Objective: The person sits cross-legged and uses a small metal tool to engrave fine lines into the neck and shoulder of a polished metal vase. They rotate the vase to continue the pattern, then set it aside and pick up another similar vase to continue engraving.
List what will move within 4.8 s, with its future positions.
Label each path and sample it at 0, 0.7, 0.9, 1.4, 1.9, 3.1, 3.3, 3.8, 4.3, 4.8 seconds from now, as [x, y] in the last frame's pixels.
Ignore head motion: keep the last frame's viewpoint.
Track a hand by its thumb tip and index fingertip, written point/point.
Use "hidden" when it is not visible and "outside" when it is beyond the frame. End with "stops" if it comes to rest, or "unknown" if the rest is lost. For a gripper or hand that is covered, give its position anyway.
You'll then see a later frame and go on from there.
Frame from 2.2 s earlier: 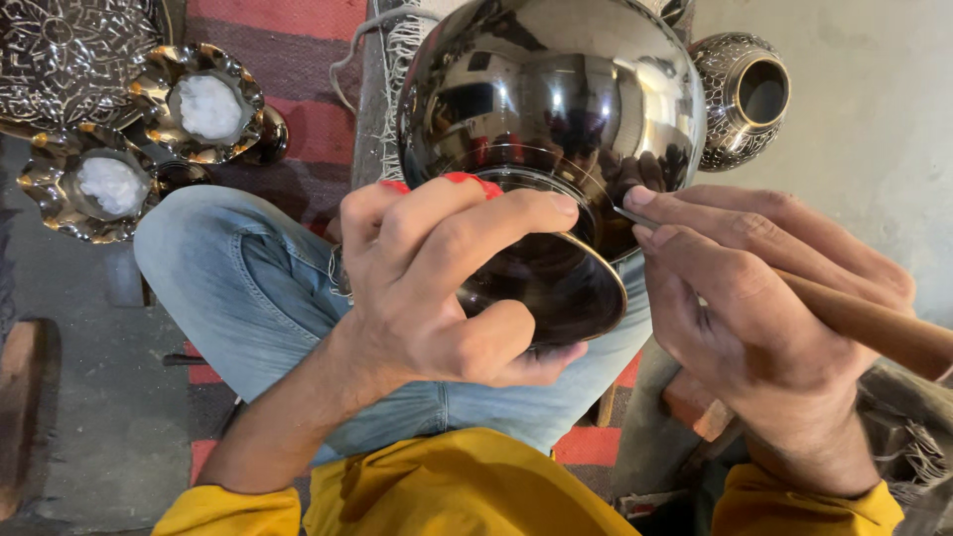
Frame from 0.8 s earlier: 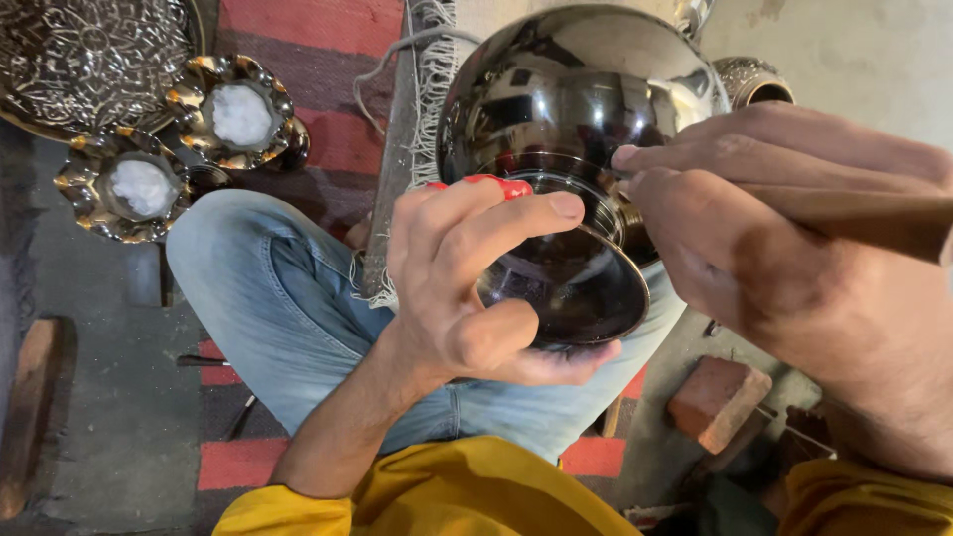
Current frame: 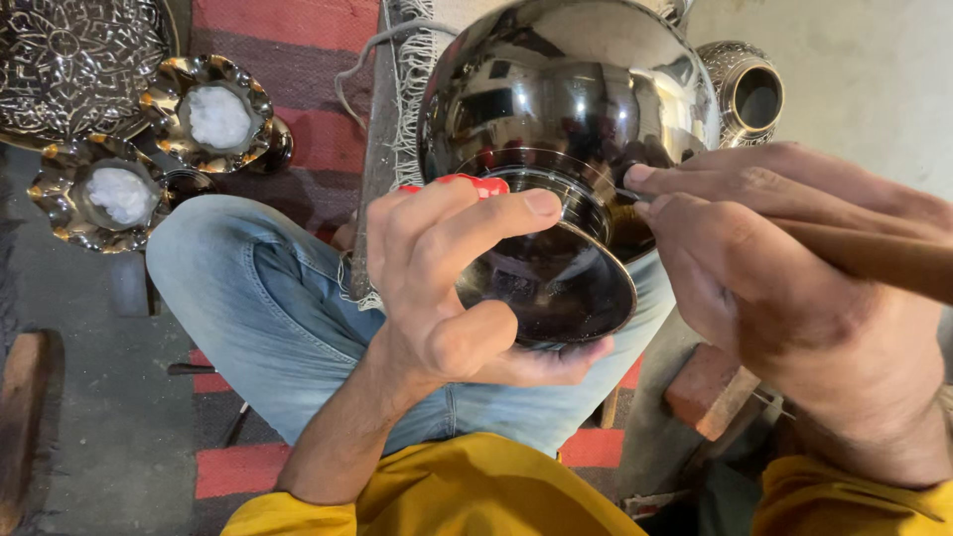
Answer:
wooden-handled metal engraving tool: [801, 240] [790, 313] [778, 325] [767, 336] [790, 282] [773, 198] [771, 201] [794, 226] [804, 273] [797, 295]
left hand: [605, 316]/[485, 324] [606, 324]/[482, 318] [600, 329]/[482, 317] [592, 330]/[488, 308] [538, 313]/[493, 308] [607, 329]/[501, 318] [611, 330]/[511, 318] [611, 328]/[507, 316] [603, 311]/[474, 324] [598, 315]/[466, 321]
right hand: [658, 211]/[667, 212] [650, 235]/[665, 254] [652, 229]/[661, 255] [649, 232]/[661, 261] [660, 231]/[704, 248] [624, 160]/[639, 191] [636, 166]/[631, 182] [662, 176]/[662, 204] [644, 213]/[667, 229] [654, 222]/[671, 250]

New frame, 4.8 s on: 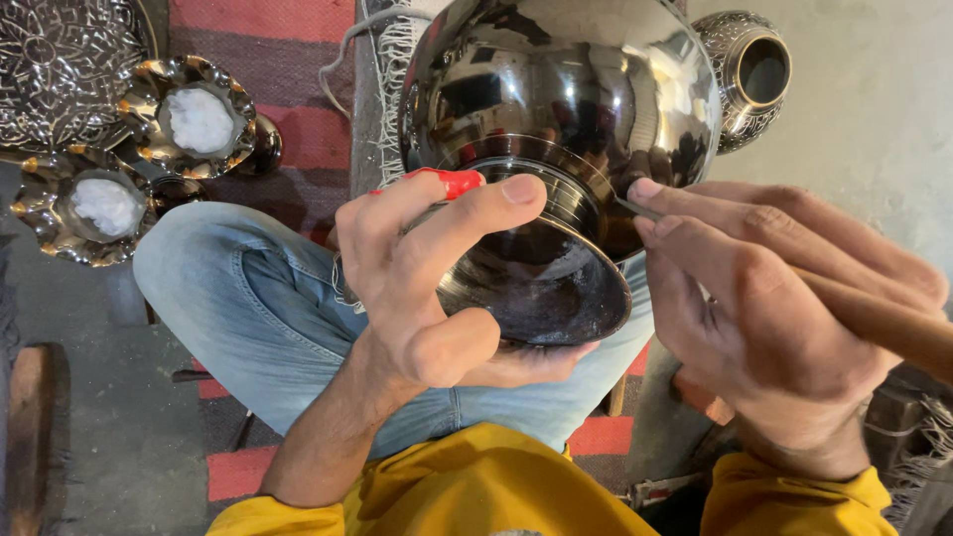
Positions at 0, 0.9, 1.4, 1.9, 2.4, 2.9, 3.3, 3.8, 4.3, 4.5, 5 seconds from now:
wooden-handled metal engraving tool: [810, 287] [848, 260] [790, 205] [788, 224] [802, 253] [806, 268] [811, 298] [799, 315] [788, 318] [785, 316] [772, 324]
left hand: [600, 311]/[463, 324] [597, 321]/[491, 285] [589, 316]/[506, 310] [599, 310]/[506, 318] [608, 311]/[500, 318] [603, 306]/[491, 312] [604, 307]/[495, 307] [597, 309]/[488, 303] [594, 295]/[476, 294] [587, 295]/[471, 301] [584, 287]/[468, 297]
right hand: [656, 213]/[674, 243] [659, 216]/[692, 236] [610, 185]/[608, 171] [628, 190]/[605, 168] [650, 213]/[657, 216] [643, 213]/[663, 222] [652, 219]/[682, 258] [660, 212]/[675, 254] [662, 215]/[673, 252] [654, 203]/[671, 238] [653, 211]/[669, 240]

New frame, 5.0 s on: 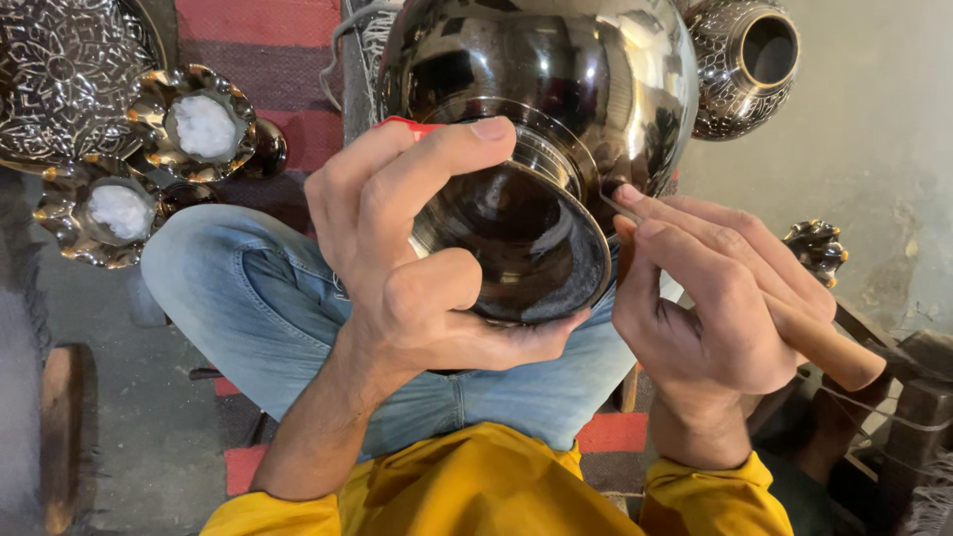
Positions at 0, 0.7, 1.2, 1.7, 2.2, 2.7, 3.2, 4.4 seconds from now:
large polished dark metal vase: [533, 112] [525, 105] [520, 100] [516, 102] [526, 124] [531, 129] stops
wooden-handled metal engraving tool: [768, 308] [725, 317] [697, 324] [699, 309] [798, 251] [782, 262] [794, 246] [813, 254]
left hand: [577, 276]/[459, 288] [565, 270]/[442, 272] [557, 257]/[448, 248] [553, 271]/[479, 225] [529, 303]/[480, 281] [514, 292]/[492, 319] [554, 303]/[475, 312] [550, 305]/[480, 293]
right hand: [645, 197]/[659, 225] [637, 221]/[642, 237] [618, 228]/[623, 243] [610, 237]/[622, 245] [622, 185]/[646, 209] [613, 179]/[630, 195] [629, 201]/[644, 209] [633, 205]/[659, 214]

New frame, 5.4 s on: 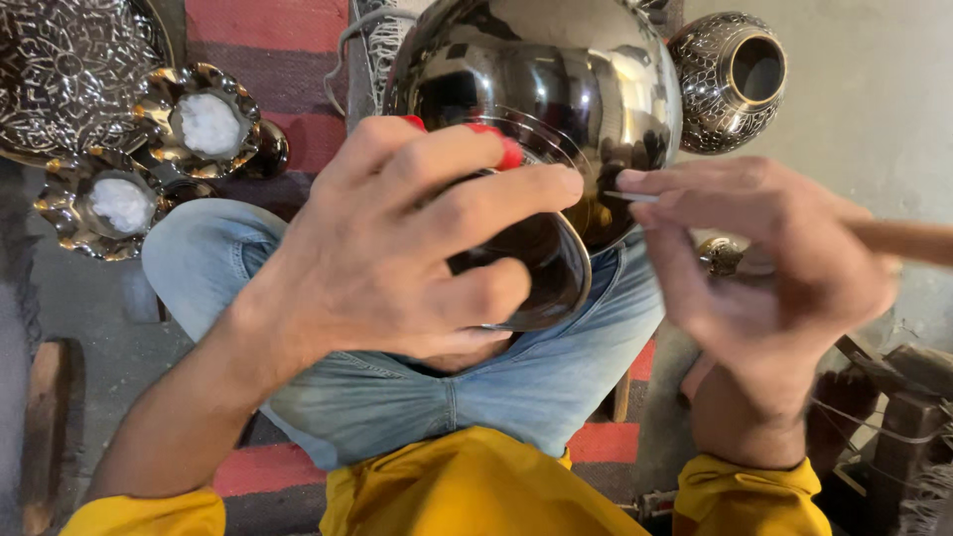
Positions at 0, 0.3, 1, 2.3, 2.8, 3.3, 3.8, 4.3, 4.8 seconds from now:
wooden-handled metal engraving tool: [819, 229] [791, 187] [790, 153] [814, 215] [821, 249] [815, 284] [800, 312] [775, 335] [774, 306]
left hand: [511, 286]/[489, 270] [550, 297]/[474, 256] [577, 315]/[497, 271] [576, 313]/[477, 280] [579, 305]/[481, 268] [576, 302]/[477, 264] [575, 305]/[475, 263] [568, 309]/[475, 258] [510, 290]/[469, 291]
right hand: [650, 195]/[665, 209] [702, 188]/[741, 182] [635, 149]/[629, 152] [644, 171]/[664, 204] [642, 182]/[656, 208] [647, 202]/[660, 227] [643, 210]/[664, 241] [646, 224]/[659, 253] [642, 238]/[673, 255]

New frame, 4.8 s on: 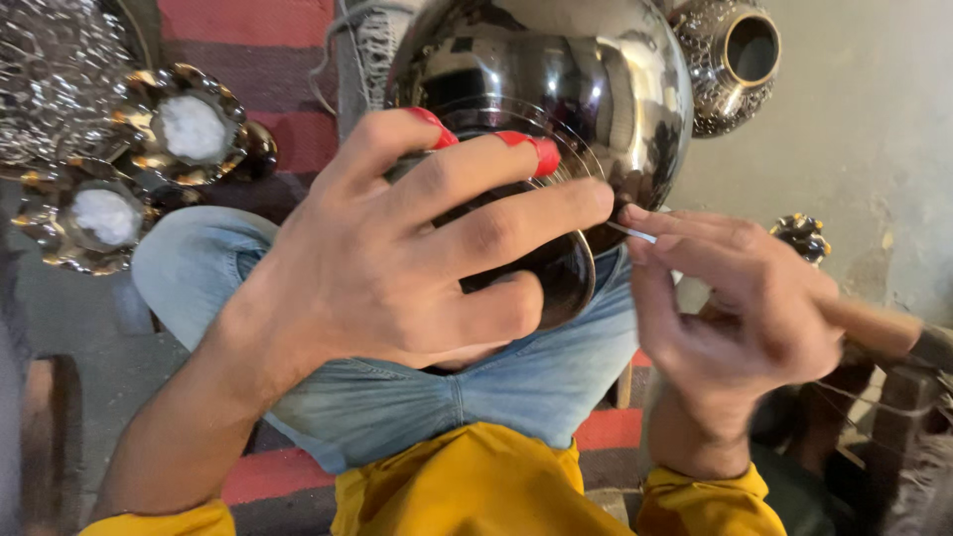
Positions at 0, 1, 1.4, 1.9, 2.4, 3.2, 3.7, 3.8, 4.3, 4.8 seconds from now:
wooden-handled metal engraving tool: [782, 292] [784, 140] [796, 133] [828, 157] [835, 197] [826, 275] [809, 309] [796, 323] [810, 253] [828, 208]
left hand: [515, 286]/[475, 291] [573, 307]/[488, 296] [585, 301]/[495, 299] [588, 304]/[486, 296] [596, 306]/[478, 294] [576, 312]/[471, 290] [571, 311]/[465, 291] [571, 310]/[469, 289] [529, 293]/[481, 277] [521, 297]/[483, 290]
right hand: [645, 228]/[679, 245] [638, 135]/[644, 147] [627, 128]/[631, 145] [647, 132]/[652, 153] [652, 146]/[666, 184] [650, 204]/[666, 230] [657, 219]/[670, 245] [656, 221]/[664, 248] [675, 201]/[717, 208] [639, 187]/[663, 197]

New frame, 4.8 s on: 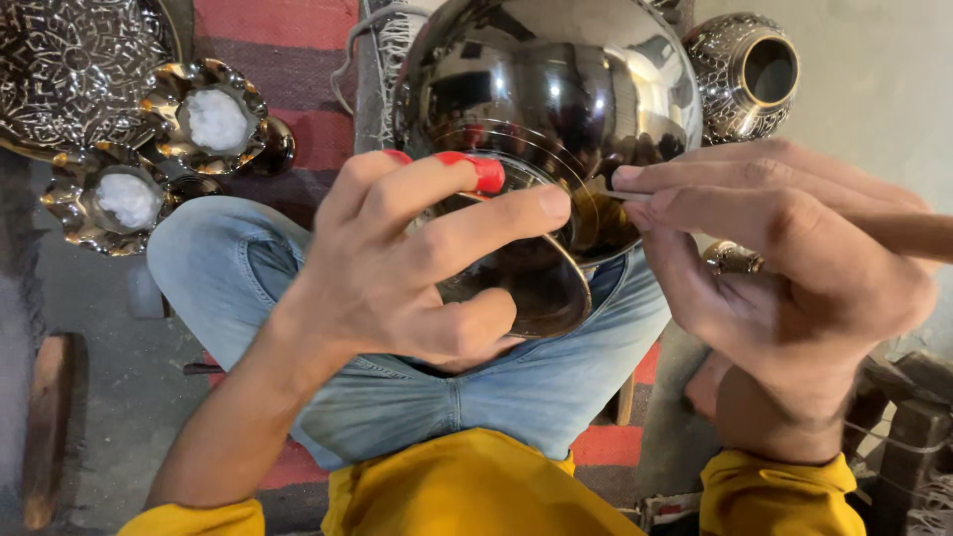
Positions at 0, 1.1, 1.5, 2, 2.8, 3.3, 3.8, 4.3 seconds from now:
wooden-handled metal engraving tool: [834, 226] [805, 213] [817, 255] [821, 274] [788, 329] [831, 274] [832, 211] [810, 186]
left hand: [523, 302]/[484, 292] [564, 326]/[482, 311] [572, 322]/[478, 308] [570, 319]/[468, 304] [571, 318]/[483, 292] [559, 314]/[473, 282] [555, 327]/[494, 297] [580, 314]/[496, 308]
right hand: [644, 198]/[667, 207] [649, 166]/[660, 197] [641, 181]/[658, 206] [649, 200]/[663, 228] [649, 226]/[666, 254] [666, 221]/[691, 241] [636, 183]/[644, 186] [643, 135]/[646, 176]

